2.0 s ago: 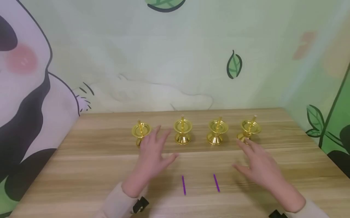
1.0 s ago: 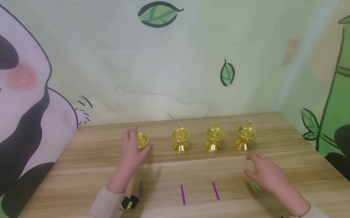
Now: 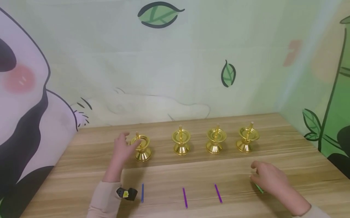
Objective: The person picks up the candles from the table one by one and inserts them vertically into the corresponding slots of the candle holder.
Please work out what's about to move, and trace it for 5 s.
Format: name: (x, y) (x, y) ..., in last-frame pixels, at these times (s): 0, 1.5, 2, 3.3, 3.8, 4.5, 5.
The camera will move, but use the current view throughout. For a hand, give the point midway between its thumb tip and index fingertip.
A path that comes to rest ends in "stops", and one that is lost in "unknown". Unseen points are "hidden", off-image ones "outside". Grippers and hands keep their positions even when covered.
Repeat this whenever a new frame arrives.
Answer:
green candle: (259, 188) (254, 179) (255, 180) (243, 169) (224, 161) (200, 146) (184, 142)
left hand: (136, 134) (135, 139) stops
right hand: (244, 166) (248, 175) (250, 176) (239, 168) (220, 160) (197, 146) (182, 143)

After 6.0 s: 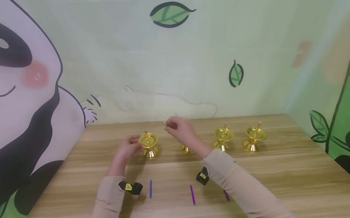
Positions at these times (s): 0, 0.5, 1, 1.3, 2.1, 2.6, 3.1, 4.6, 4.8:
green candle: (166, 125) (153, 120) (147, 122) (146, 123) stops
left hand: (142, 138) (142, 138) (143, 138) (142, 138) (142, 138) (142, 138) (142, 138) (160, 134) (165, 131)
right hand: (164, 126) (152, 121) (147, 121) (145, 122) (144, 123) (145, 124) (145, 125) (185, 135) (193, 138)

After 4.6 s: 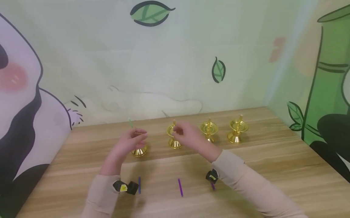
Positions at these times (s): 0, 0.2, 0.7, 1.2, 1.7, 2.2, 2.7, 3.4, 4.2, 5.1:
purple candle: (213, 186) (213, 186) (213, 186) (213, 186) (213, 186) (212, 181) (214, 179) (212, 178) (207, 163) (191, 137)
left hand: (147, 132) (152, 128) (159, 127) (165, 129) (168, 128) (169, 130) (169, 131) stops
right hand: (171, 131) (179, 134) (192, 143) (200, 158) (207, 169) (207, 174) (211, 174) (211, 175) (204, 163) (188, 138)

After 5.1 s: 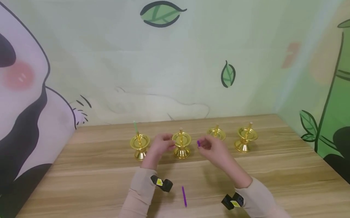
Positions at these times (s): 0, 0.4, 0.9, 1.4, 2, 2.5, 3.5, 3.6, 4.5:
purple candle: (199, 144) (194, 137) (188, 129) (184, 125) (181, 124) stops
left hand: (173, 137) (173, 136) (172, 137) (173, 138) (172, 138) (172, 138) (172, 137) (172, 137) (165, 134)
right hand: (195, 143) (189, 135) (184, 127) (182, 122) (178, 121) (179, 121) (177, 123) (177, 124) (200, 116)

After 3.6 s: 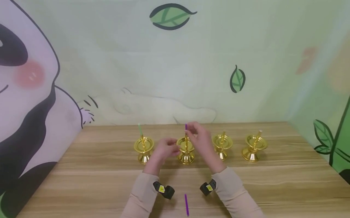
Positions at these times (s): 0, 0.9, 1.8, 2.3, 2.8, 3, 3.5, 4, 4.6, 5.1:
purple candle: (186, 205) (186, 205) (186, 205) (186, 205) (187, 203) (187, 202) (187, 197) (187, 190) (194, 168) (204, 157)
left hand: (177, 141) (170, 137) (181, 164) (187, 188) (188, 198) (187, 198) (184, 195) (184, 191) (191, 169) (202, 157)
right hand: (182, 128) (206, 121) (230, 131) (227, 137) (226, 138) stops

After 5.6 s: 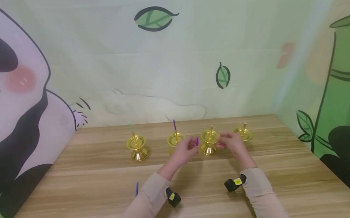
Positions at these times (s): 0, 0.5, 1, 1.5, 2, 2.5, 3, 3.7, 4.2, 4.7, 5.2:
purple candle: (197, 144) (202, 131) (205, 122) (210, 121) stops
left hand: (195, 143) (199, 129) (201, 121) (207, 120) (207, 119) (208, 120) (209, 121) (208, 121) (203, 120) (193, 133) (167, 146)
right hand: (213, 134) (213, 134) (213, 134) (214, 134) (213, 134) (213, 134) (213, 134) (213, 134) (218, 134) (230, 132) (241, 130)

